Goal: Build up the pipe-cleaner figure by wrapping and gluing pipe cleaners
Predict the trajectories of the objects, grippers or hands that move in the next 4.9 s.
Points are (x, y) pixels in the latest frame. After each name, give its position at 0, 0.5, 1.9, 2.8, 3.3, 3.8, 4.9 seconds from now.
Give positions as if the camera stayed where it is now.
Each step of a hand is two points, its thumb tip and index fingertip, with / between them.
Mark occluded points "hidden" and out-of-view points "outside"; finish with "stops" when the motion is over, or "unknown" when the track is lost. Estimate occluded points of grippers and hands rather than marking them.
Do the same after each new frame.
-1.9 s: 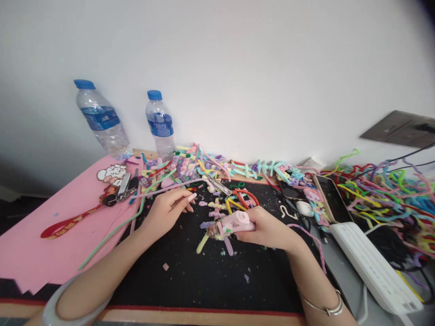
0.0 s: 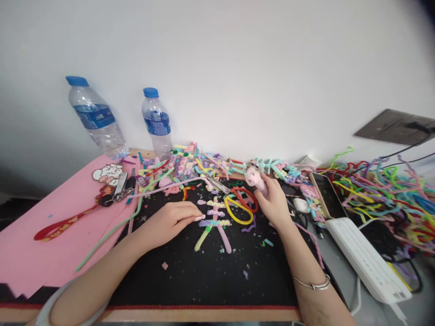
left hand: (197, 215)/(203, 220) (199, 219)/(206, 222) stops
right hand: (258, 189)/(258, 175) (256, 189)/(256, 176) (213, 224)/(209, 227) (209, 235)/(207, 234) (210, 230)/(207, 235) (214, 225)/(208, 228) (210, 231)/(205, 235)

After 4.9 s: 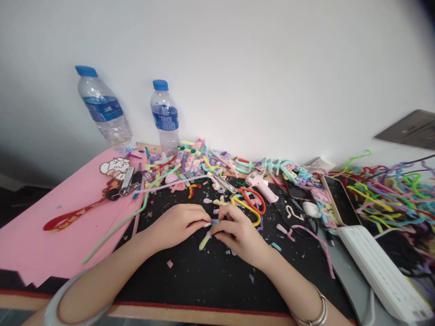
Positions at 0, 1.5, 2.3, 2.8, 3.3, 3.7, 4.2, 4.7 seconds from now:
left hand: (207, 220)/(212, 225) (207, 222)/(211, 226) (207, 222)/(211, 225) (207, 222)/(211, 227) (207, 222)/(211, 227) (208, 217)/(210, 223) (206, 214)/(208, 220) (201, 180)/(201, 171)
right hand: (217, 231)/(211, 235) (215, 234)/(208, 237) (214, 232)/(211, 236) (214, 231)/(212, 238) (214, 231)/(210, 238) (239, 208)/(229, 202) (239, 171)/(237, 174) (252, 195)/(248, 196)

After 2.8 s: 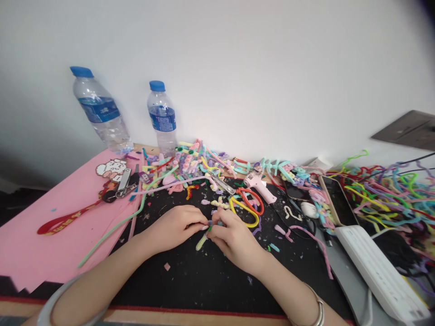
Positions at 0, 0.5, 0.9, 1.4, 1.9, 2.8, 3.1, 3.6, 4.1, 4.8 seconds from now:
long pink pipe cleaner: hidden hidden hidden hidden (216, 182) (243, 185) (263, 240) (282, 245) (280, 254) (261, 263)
left hand: (205, 223)/(209, 228) (205, 223)/(209, 228) (206, 219)/(208, 224) (204, 216)/(206, 222) (198, 181)/(198, 172) (204, 187)/(204, 188) (223, 210)/(223, 217) (221, 212)/(221, 218) (221, 215)/(222, 224) (221, 218)/(217, 227)
right hand: (211, 232)/(210, 240) (211, 233)/(208, 239) (236, 209)/(227, 203) (238, 172)/(235, 175) (250, 196)/(245, 197) (263, 210)/(244, 184) (229, 218)/(234, 227) (230, 217)/(234, 226) (232, 216)/(236, 227) (228, 224)/(224, 232)

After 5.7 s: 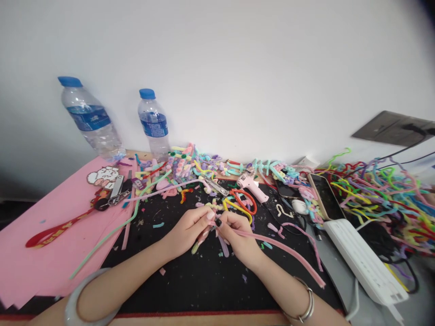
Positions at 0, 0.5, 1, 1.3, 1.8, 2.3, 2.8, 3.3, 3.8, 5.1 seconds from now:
long pink pipe cleaner: (275, 243) (275, 252) (277, 257) (275, 260) (267, 264) (266, 263) (270, 260) (273, 262) (270, 256) (270, 255)
left hand: (213, 213)/(208, 229) (212, 213)/(207, 229) (213, 212)/(208, 229) (216, 215)/(211, 228) (212, 219)/(205, 231) (212, 215)/(210, 226) (211, 214)/(209, 228) (218, 220)/(208, 236) (215, 216)/(208, 230) (217, 216)/(212, 234)
right hand: (217, 221)/(223, 236) (216, 223)/(222, 238) (220, 220)/(227, 235) (221, 220)/(227, 235) (221, 223)/(226, 237) (222, 220)/(229, 234) (222, 221)/(229, 235) (219, 224)/(228, 238) (224, 218)/(232, 235) (223, 221)/(232, 236)

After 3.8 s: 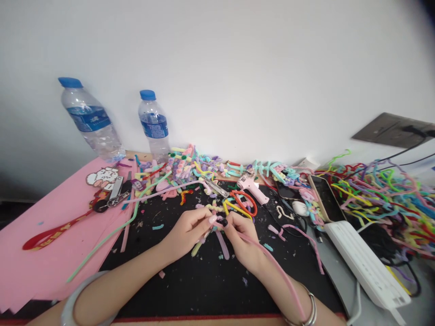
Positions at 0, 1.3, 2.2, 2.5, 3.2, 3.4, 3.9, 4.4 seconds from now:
long pink pipe cleaner: (271, 259) (271, 258) (266, 260) (261, 266) (258, 269) (260, 256) (261, 258) (263, 236)
left hand: (216, 217)/(208, 232) (217, 217)/(212, 236) (215, 220)/(207, 234) (213, 223)/(210, 234) (220, 226)/(206, 242) (216, 221)/(205, 239) (211, 224)/(210, 234) (213, 220)/(207, 231)
right hand: (224, 220)/(232, 237) (223, 223)/(232, 238) (222, 222)/(229, 237) (222, 223)/(229, 239) (220, 226)/(225, 242) (225, 222)/(229, 240) (225, 220)/(232, 237) (225, 217)/(231, 234)

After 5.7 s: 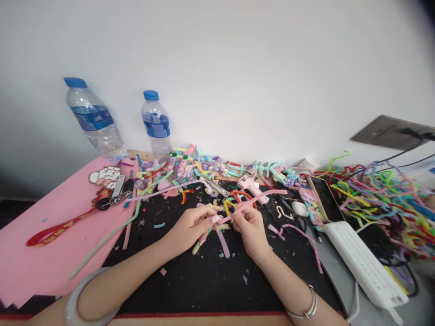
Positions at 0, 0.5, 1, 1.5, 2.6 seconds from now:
long pink pipe cleaner: (250, 201) (238, 199) (249, 203) (230, 182) (197, 167)
red and yellow scissors: (232, 198) (232, 198) (232, 198) (232, 198) (232, 210)
left hand: (218, 216)/(218, 226) (224, 237)/(215, 246) (219, 221)/(218, 229) (211, 206)/(212, 215) (198, 190)/(198, 198)
right hand: (232, 208)/(235, 218) (223, 218)/(227, 231) (230, 209)/(231, 223) (240, 205)/(238, 202) (231, 218)/(237, 211)

